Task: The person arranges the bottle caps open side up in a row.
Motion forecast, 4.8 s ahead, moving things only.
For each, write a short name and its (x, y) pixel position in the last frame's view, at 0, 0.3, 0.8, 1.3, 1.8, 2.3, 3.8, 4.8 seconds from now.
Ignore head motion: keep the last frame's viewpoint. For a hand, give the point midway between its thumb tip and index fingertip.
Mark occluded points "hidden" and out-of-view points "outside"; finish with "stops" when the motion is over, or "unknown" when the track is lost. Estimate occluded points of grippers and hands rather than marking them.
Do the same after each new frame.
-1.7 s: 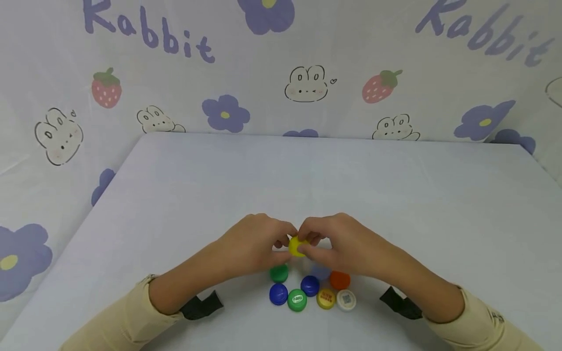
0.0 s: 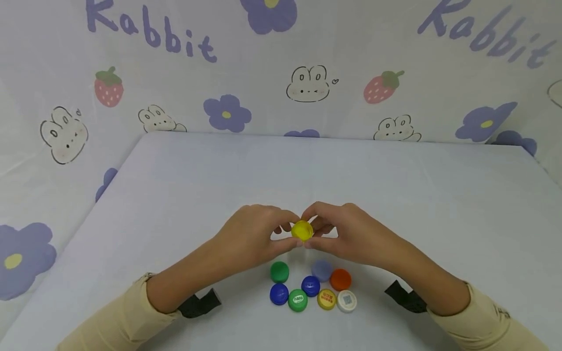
plain yellow bottle cap: (302, 231) (299, 233) (292, 234) (289, 234) (288, 234) (291, 238) stops
light blue bottle cap: (322, 270) (322, 270) (322, 270) (322, 270) (322, 270) (322, 270) (322, 271) (319, 259)
left hand: (304, 230) (299, 231) (293, 231) (290, 236) (290, 237) (298, 226) (311, 259) (311, 251)
right hand: (307, 231) (302, 232) (299, 230) (297, 233) (297, 232) (309, 233) (323, 269) (320, 253)

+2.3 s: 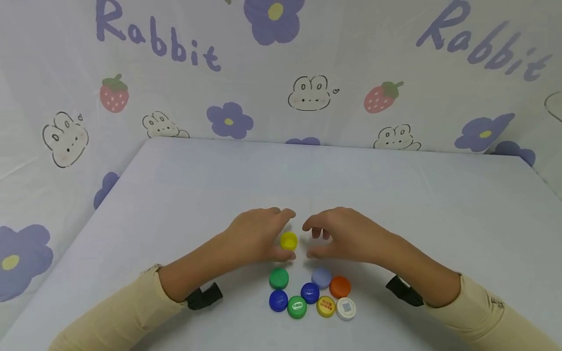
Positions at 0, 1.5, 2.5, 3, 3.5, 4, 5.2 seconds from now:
light blue bottle cap: (321, 278) (321, 277) (318, 265) (316, 253) (316, 247) (317, 241) (314, 237)
left hand: (298, 232) (311, 265) (311, 257) (312, 252) (314, 252) (315, 242) (314, 236)
right hand: (309, 239) (323, 276) (320, 260) (316, 248) (315, 240) stops

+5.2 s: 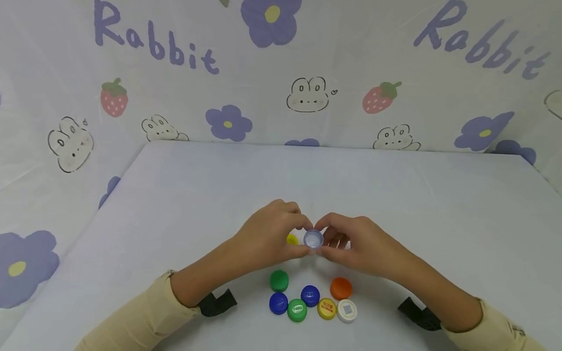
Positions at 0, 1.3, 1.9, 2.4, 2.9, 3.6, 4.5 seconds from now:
light blue bottle cap: (313, 239) (306, 243) stops
left hand: (314, 237) (308, 241) (307, 241) (304, 235) (283, 257) (277, 272) (275, 271)
right hand: (318, 239) (312, 242) (312, 242) (312, 238) (298, 263) (286, 275) (285, 274)

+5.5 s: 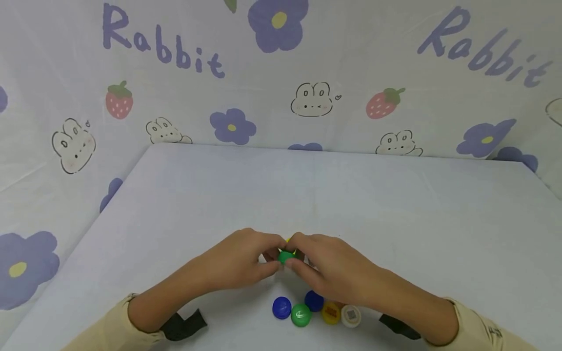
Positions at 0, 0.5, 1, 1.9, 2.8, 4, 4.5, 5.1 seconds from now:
plain green bottle cap: (287, 257) (290, 259) (290, 253) (316, 258) (324, 253) hidden (327, 251) (327, 251)
left hand: (289, 255) (289, 247) (295, 245) (316, 254) (325, 246) (334, 271) (334, 282) (332, 286)
right hand: (291, 254) (293, 249) (298, 242) (321, 255) (331, 250) (348, 274) (345, 285) (344, 289)

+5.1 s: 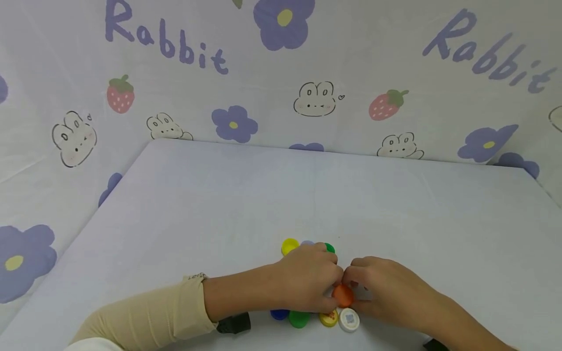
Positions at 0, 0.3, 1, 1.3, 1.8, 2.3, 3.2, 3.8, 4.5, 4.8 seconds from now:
orange bottle cap: (343, 295) (342, 292) (336, 273) (335, 266) (337, 260) (343, 252) stops
left hand: (332, 286) (333, 284) (331, 270) (332, 264) (340, 256) (341, 245) stops
right hand: (344, 290) (343, 286) (340, 269) (340, 264) (341, 254) (347, 243) (347, 251) stops

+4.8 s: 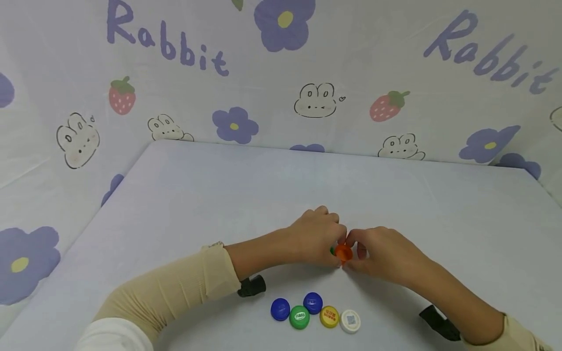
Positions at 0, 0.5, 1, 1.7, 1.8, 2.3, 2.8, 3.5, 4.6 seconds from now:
white bottle cap: (350, 321) (350, 321) (350, 321) (351, 320) (351, 320) (352, 315) (346, 303) (352, 301) (354, 294)
left hand: (339, 247) (344, 255) (344, 303) (343, 311) (343, 311) (345, 308) (343, 298) (349, 291) (350, 285)
right hand: (344, 251) (354, 269) (355, 306) (353, 316) (353, 316) (351, 313) (351, 299) (356, 291) (358, 290)

